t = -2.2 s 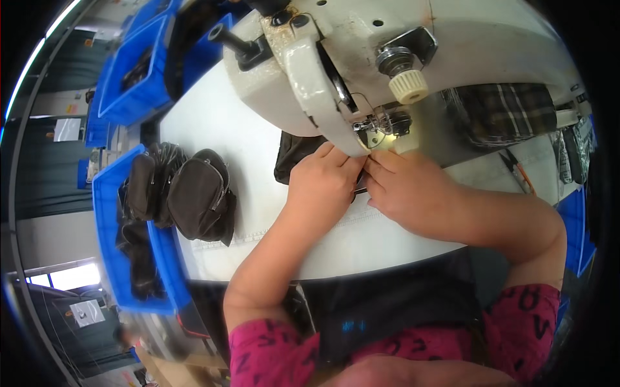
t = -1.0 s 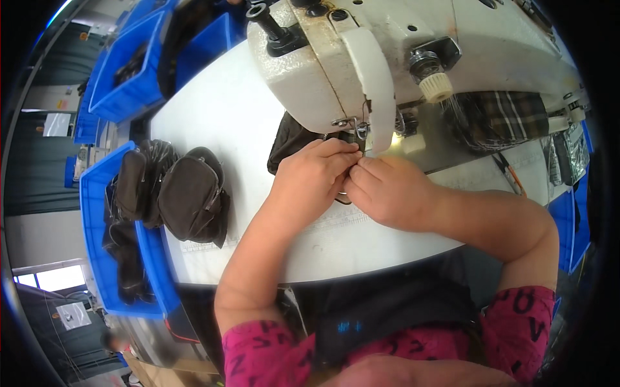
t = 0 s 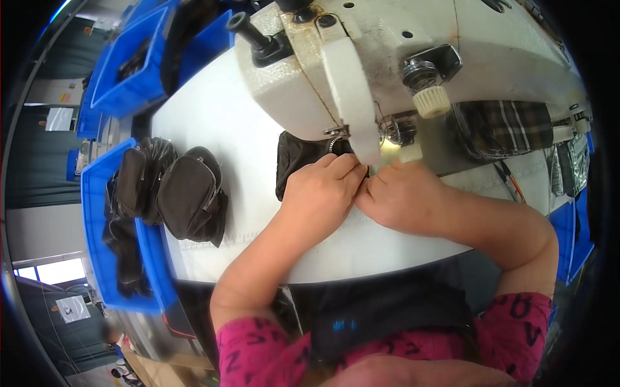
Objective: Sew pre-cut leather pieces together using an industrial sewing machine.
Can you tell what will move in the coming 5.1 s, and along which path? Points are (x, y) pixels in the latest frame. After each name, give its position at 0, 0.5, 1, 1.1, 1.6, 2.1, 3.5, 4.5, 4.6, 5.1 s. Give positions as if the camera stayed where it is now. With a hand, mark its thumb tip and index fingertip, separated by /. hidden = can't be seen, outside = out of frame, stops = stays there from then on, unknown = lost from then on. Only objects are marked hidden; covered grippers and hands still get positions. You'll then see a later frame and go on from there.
dark zippered leather pouch: (306, 158) (302, 156) (311, 143) (308, 139) (331, 151) (327, 167) (301, 161) (296, 155) stops
left hand: (349, 186)/(362, 166) (352, 172)/(358, 155) (338, 159)/(344, 147) (337, 156)/(344, 146) (333, 151)/(342, 136) (347, 179)/(352, 157) (354, 180)/(365, 168) (354, 172)/(361, 162) (354, 172)/(361, 163) (355, 164)/(357, 153)
right hand: (379, 201)/(379, 198) (380, 188)/(377, 183) (371, 195)/(366, 188) (368, 195)/(365, 188) (380, 185)/(378, 182) (383, 183)/(382, 178) (387, 202)/(385, 194) (382, 201)/(375, 188) (381, 201)/(376, 189) (381, 187)/(376, 178)

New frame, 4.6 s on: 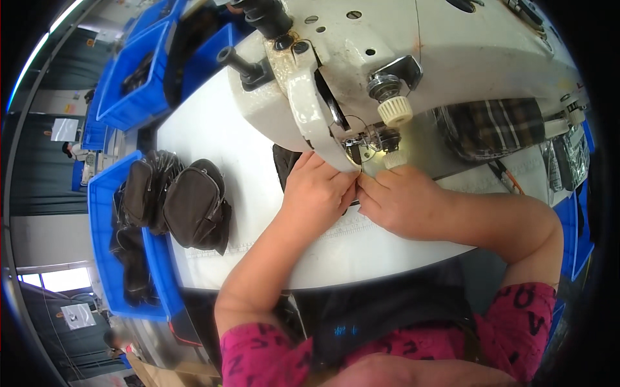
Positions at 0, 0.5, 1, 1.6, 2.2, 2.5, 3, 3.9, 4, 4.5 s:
dark zippered leather pouch: (294, 166) (294, 166) (294, 165) (292, 170) (292, 169) (292, 171) (299, 175) (335, 187) (337, 186) (345, 194)
left hand: (350, 180)/(356, 171) (351, 172)/(352, 162) (351, 173)/(354, 162) (353, 171)/(353, 157) (348, 169)/(351, 156) (350, 168)/(351, 152) (352, 172)/(353, 148) (338, 160)/(350, 151) (342, 165)/(353, 159) (350, 179)/(355, 165)
right hand: (378, 207)/(372, 196) (378, 193)/(372, 185) (379, 196)/(373, 187) (379, 191)/(376, 185) (381, 188)/(376, 181) (382, 190)/(376, 182) (381, 186)/(376, 178) (377, 189)/(367, 182) (377, 193)/(370, 189) (377, 204)/(379, 201)

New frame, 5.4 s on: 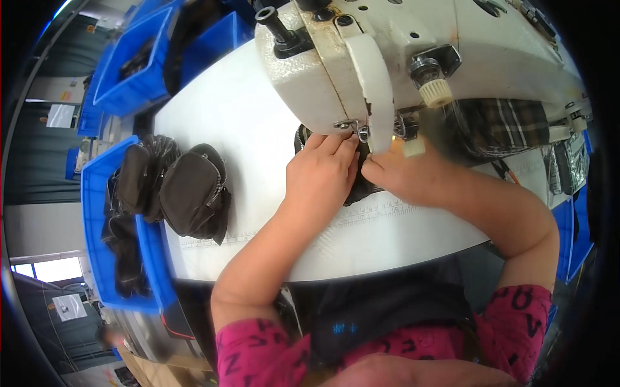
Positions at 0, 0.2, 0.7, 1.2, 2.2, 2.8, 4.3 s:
dark zippered leather pouch: (349, 169) (350, 166) (349, 164) (314, 169) hidden hidden hidden
dark zippered leather pouch: (192, 186) (192, 186) (192, 186) (192, 186) (192, 186) (194, 178) (255, 102)
left hand: (354, 153)/(355, 139) (350, 153)/(352, 139) (348, 152)/(348, 143) (307, 148)/(306, 150) (232, 295)/(231, 290) (223, 187)/(192, 173) (272, 128)/(254, 109)
right hand: (382, 175)/(381, 172) (385, 171)/(381, 169) (386, 169)/(387, 168) (372, 167)/(355, 156) (341, 345)/(316, 338) unknown

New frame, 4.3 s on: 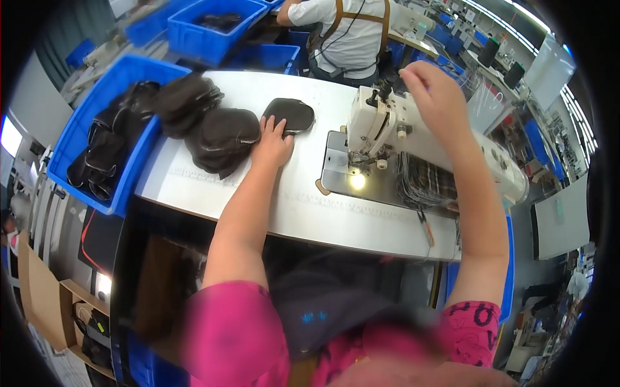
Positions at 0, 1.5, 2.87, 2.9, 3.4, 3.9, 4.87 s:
dark zippered leather pouch: (289, 116) (285, 116) (285, 117) (285, 116) (286, 118) (286, 118) (273, 192)
plaid leather panel: (429, 178) (429, 178) (418, 181) (418, 181) (419, 179) (424, 181) (338, 206)
left hand: (289, 137)/(283, 120) (284, 140)/(277, 123) (281, 139)/(275, 123) (281, 139)/(276, 123) (281, 139)/(276, 124) (281, 139)/(276, 125) (280, 173)/(268, 160)
right hand: (405, 70)/(407, 79) (371, 102)/(377, 91) (421, 184)/(423, 184) (421, 184)/(422, 183) (428, 188)/(430, 188) (414, 204)/(417, 203) (332, 233)/(335, 212)

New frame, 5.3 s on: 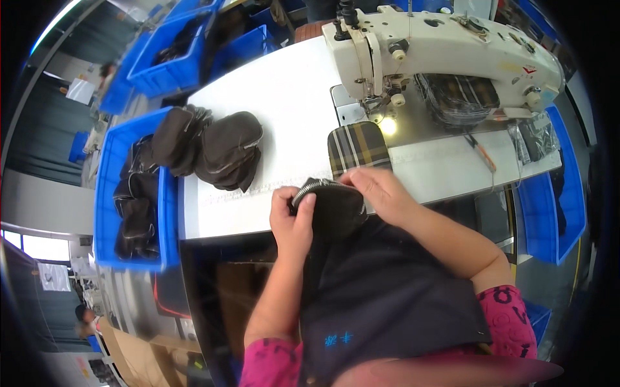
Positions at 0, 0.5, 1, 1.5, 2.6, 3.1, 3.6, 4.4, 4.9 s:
dark zippered leather pouch: (332, 208) (364, 262) (386, 250) (362, 242) (363, 236) (334, 221) (336, 170) stops
plaid leather panel: (358, 151) (358, 151) (358, 151) (358, 151) (358, 151) (355, 157) (367, 169) hidden hidden
left hand: (310, 193)/(299, 196) (366, 243)/(365, 245) (354, 255)/(355, 253) (339, 229)/(340, 223) (357, 212)/(358, 215) (326, 175)/(327, 179) (347, 129)/(346, 132) (343, 137)/(341, 134) (342, 137)/(339, 130)
right hand: (348, 183)/(345, 180) (367, 241)/(368, 245) (386, 222)/(389, 229) (386, 245)/(383, 251) (381, 232)/(384, 229) (373, 172)/(371, 149) (366, 176)/(361, 161) (374, 179)/(364, 165) (375, 174)/(366, 161)

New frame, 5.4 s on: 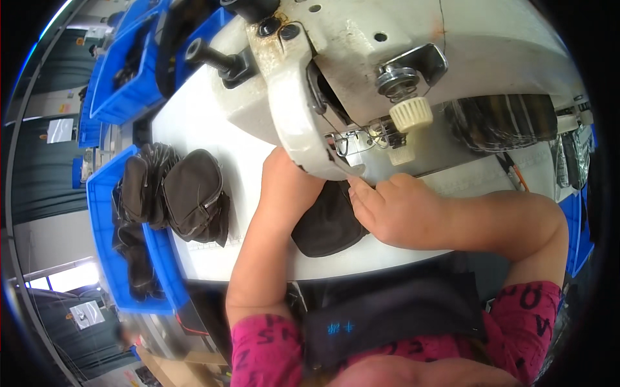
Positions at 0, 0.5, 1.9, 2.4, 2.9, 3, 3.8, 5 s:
dark zippered leather pouch: (327, 213) (330, 187) (310, 155) (303, 146) (300, 153) (299, 150) (303, 123) (313, 115)
left hand: (330, 153)/(320, 143) (333, 127)/(334, 105) (350, 187)/(356, 161) (348, 170)/(351, 147) (350, 169)/(354, 149) (351, 168)/(355, 148) (339, 146)/(330, 137) (344, 139)/(336, 137)
right hand: (376, 210)/(362, 193) (383, 185)/(376, 171) (380, 189)/(390, 183) (387, 177)/(385, 167) (384, 179)/(376, 165) (384, 178)/(374, 162) (365, 156)/(377, 150) outside

